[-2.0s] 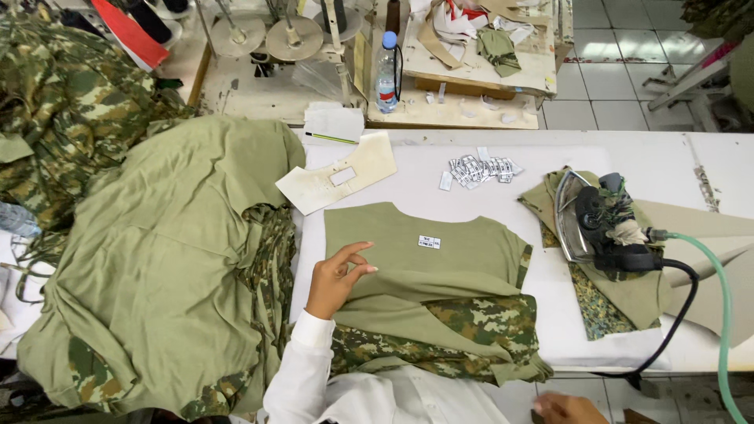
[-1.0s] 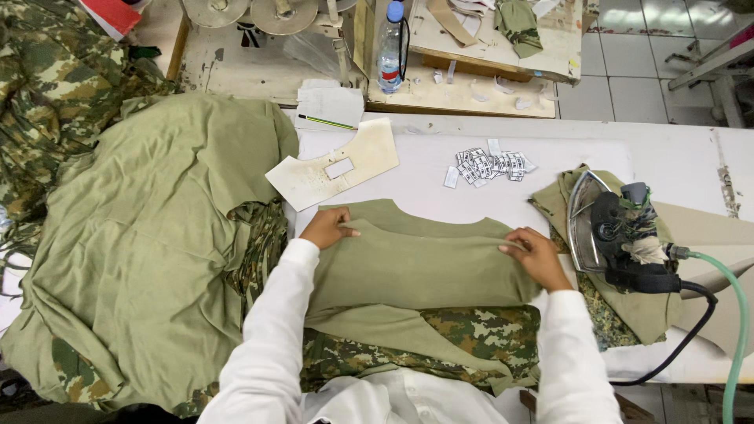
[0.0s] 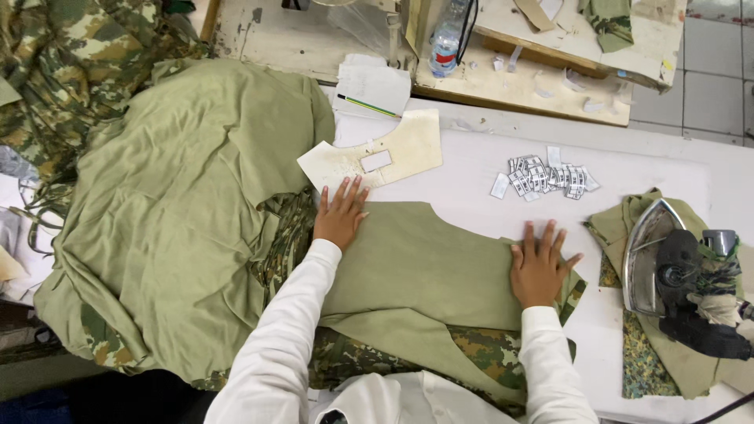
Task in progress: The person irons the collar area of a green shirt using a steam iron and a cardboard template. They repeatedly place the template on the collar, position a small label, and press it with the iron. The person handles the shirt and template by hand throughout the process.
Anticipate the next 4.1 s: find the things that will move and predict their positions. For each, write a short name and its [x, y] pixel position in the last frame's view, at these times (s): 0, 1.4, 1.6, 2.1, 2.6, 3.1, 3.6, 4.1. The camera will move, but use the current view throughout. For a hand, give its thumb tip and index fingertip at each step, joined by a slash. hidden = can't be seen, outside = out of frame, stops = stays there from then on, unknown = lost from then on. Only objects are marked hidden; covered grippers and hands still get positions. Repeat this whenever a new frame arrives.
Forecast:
cream cardboard collar template: [373, 159] [373, 159] [376, 159] [427, 175] [438, 266] [443, 265] stops
green shirt panel with camouflage trim: [436, 271] [441, 276] [449, 281] stops
left hand: [372, 218]/[375, 194] [369, 221]/[366, 196] [338, 186]/[309, 171] [385, 200]/[380, 180] [389, 274]/[366, 246] [411, 278]/[405, 247] [416, 276]/[408, 246] [421, 278]/[409, 249]
right hand: [504, 252]/[513, 227] [530, 258]/[549, 247] [542, 278]/[559, 270] [569, 273]/[582, 258] [479, 279]/[496, 256] [470, 272]/[495, 255] [464, 276]/[486, 251] [464, 276]/[487, 254]

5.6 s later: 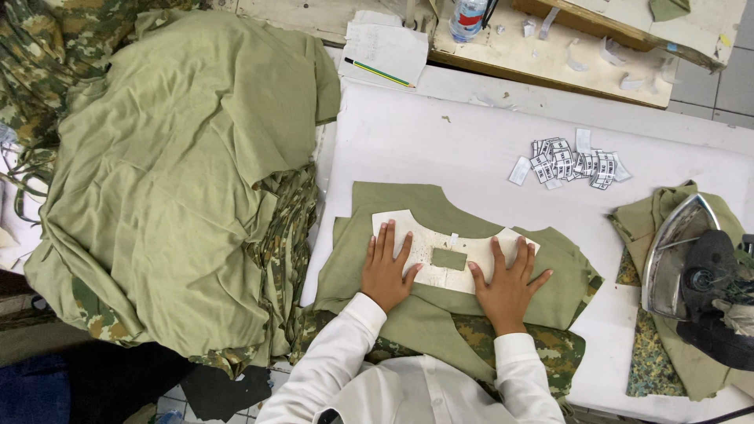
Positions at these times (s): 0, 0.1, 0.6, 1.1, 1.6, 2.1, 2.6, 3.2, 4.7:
small white printed label: hidden hidden hidden hidden hidden hidden hidden [532, 165] [458, 252]

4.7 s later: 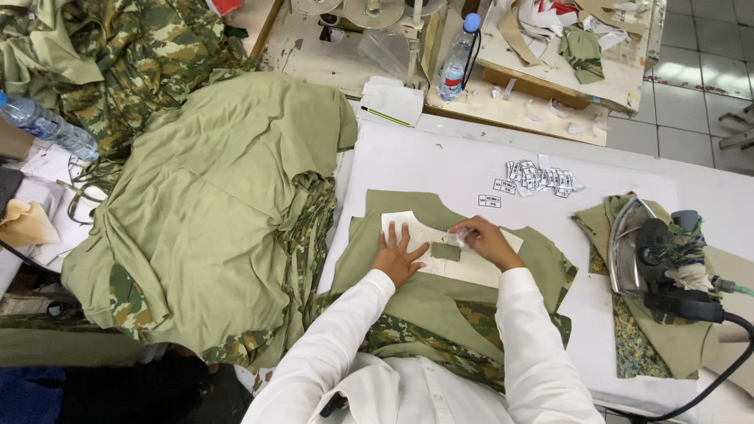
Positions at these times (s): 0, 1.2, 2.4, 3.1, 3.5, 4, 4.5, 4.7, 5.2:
cream cardboard collar template: [448, 251] [452, 252] [436, 248] [434, 249] [439, 245] [415, 185] [394, 162] stops
steam iron with green hose: [660, 261] hidden [473, 259] [463, 258] [467, 256] [636, 276] [662, 259] stops
small white printed label: [461, 237] [450, 256] stops
left hand: [425, 265]/[427, 244] [428, 267]/[440, 250] [426, 267]/[434, 251] [418, 251]/[407, 229] [406, 248]/[382, 226] [375, 197]/[349, 178] [427, 275]/[431, 257] [436, 307]/[441, 284] [410, 308]/[419, 300]

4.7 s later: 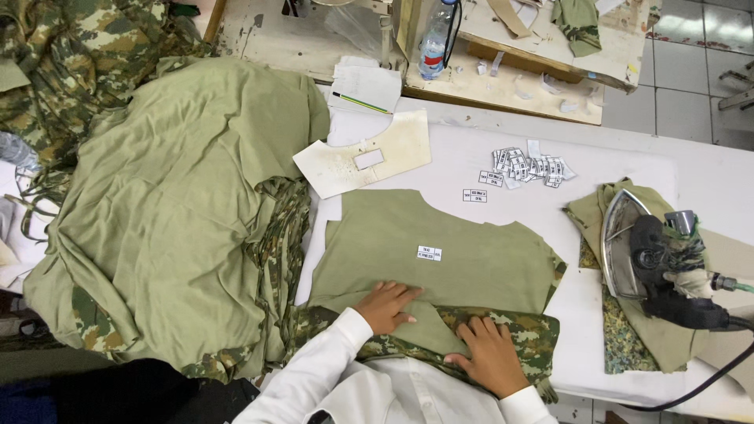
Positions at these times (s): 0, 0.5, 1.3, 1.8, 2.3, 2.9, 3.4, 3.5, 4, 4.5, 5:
cream cardboard collar template: [365, 158] [365, 158] [365, 158] [365, 158] [365, 158] [365, 158] [368, 155] [368, 155] [421, 148] [431, 256] [428, 258]
green shirt panel with camouflage trim: [436, 330] [433, 330] [457, 347] [449, 300] [440, 256] [449, 262] [442, 256] [441, 256] [437, 262] stops
left hand: [414, 316]/[419, 291] [384, 325]/[393, 317] [474, 376]/[467, 346] [369, 268]/[377, 257] [386, 220]/[388, 209] [399, 237]/[410, 216] [340, 179]/[304, 160] [337, 174]/[302, 153] [394, 179]/[372, 149] [384, 259]/[353, 231] [384, 253]/[367, 223]
right hand: [453, 347]/[467, 332] [481, 355]/[486, 341] [540, 369]/[531, 363] [546, 285]/[530, 282] [498, 238]/[500, 225] [548, 262]/[556, 257] [438, 257]/[455, 242] [411, 274]/[427, 262] [373, 359]/[337, 347] [490, 340]/[492, 330] [464, 270]/[476, 246]

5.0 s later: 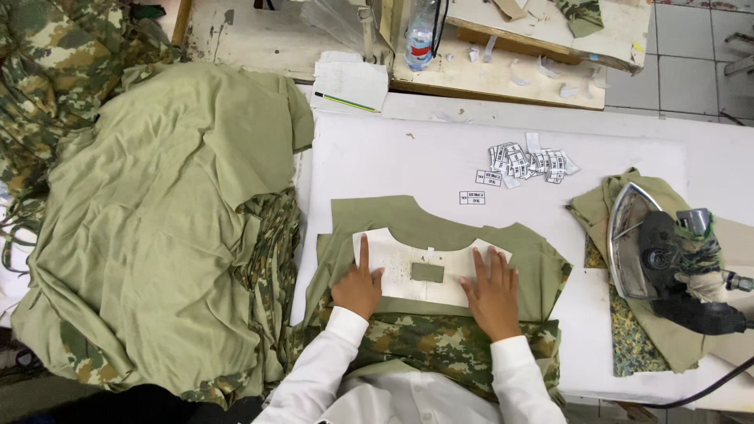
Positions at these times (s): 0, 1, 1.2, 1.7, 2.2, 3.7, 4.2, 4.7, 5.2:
cream cardboard collar template: [428, 271] [430, 253] [430, 252] [429, 253] [429, 253] [430, 255] [431, 258] [433, 262] [431, 265]
left hand: [381, 267]/[361, 236] [408, 265]/[398, 234] [408, 262]/[398, 232] [406, 261]/[398, 233] [406, 261]/[398, 233] [407, 263]/[400, 234] [409, 265]/[401, 237] [411, 270]/[402, 240] [409, 281]/[400, 245]
right hand: [467, 282]/[478, 255] [456, 259]/[476, 238] [455, 259]/[475, 238] [455, 261]/[475, 241] [455, 262]/[475, 241] [457, 261]/[478, 242] [459, 263]/[480, 244] [462, 266]/[481, 247] [481, 235]/[491, 225]

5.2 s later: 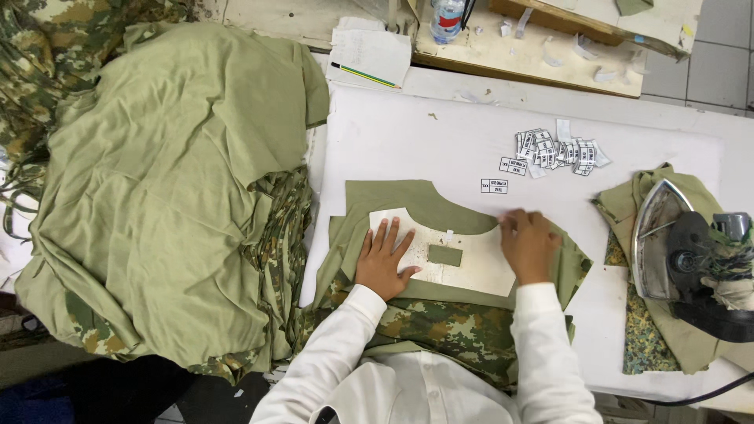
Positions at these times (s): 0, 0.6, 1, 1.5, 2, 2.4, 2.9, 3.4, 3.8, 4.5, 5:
cream cardboard collar template: [444, 254] [443, 256] [441, 258] [443, 257] [446, 255] [444, 255] [427, 254] [431, 252] [426, 249] [431, 248] [370, 120]
steam iron with green hose: [688, 259] [688, 259] [688, 259] [688, 259] [687, 256] [550, 256] [483, 269] [470, 268] [459, 264] [464, 267] [676, 256]
small white printed label: [494, 186] [459, 250] [440, 255] [443, 256] [445, 256] [444, 256] [436, 256] hidden hidden hidden [446, 252]
left hand: [421, 270]/[413, 232] [417, 273]/[421, 248] [418, 274]/[427, 253] [418, 273]/[429, 256] [418, 272]/[431, 254] [417, 271]/[430, 254] [416, 272]/[426, 256] [416, 272]/[426, 250] [415, 269]/[417, 237] [396, 260]/[365, 220] [345, 178]/[301, 155]
right hand: [497, 225]/[508, 215] [463, 241]/[454, 229] [436, 251]/[438, 234] [452, 259]/[459, 243] [702, 248]/[750, 241] [575, 261]/[582, 243] [474, 263]/[500, 244] [463, 258]/[491, 249] [455, 249]/[479, 254] [464, 254]/[494, 250] [687, 248]/[722, 236]

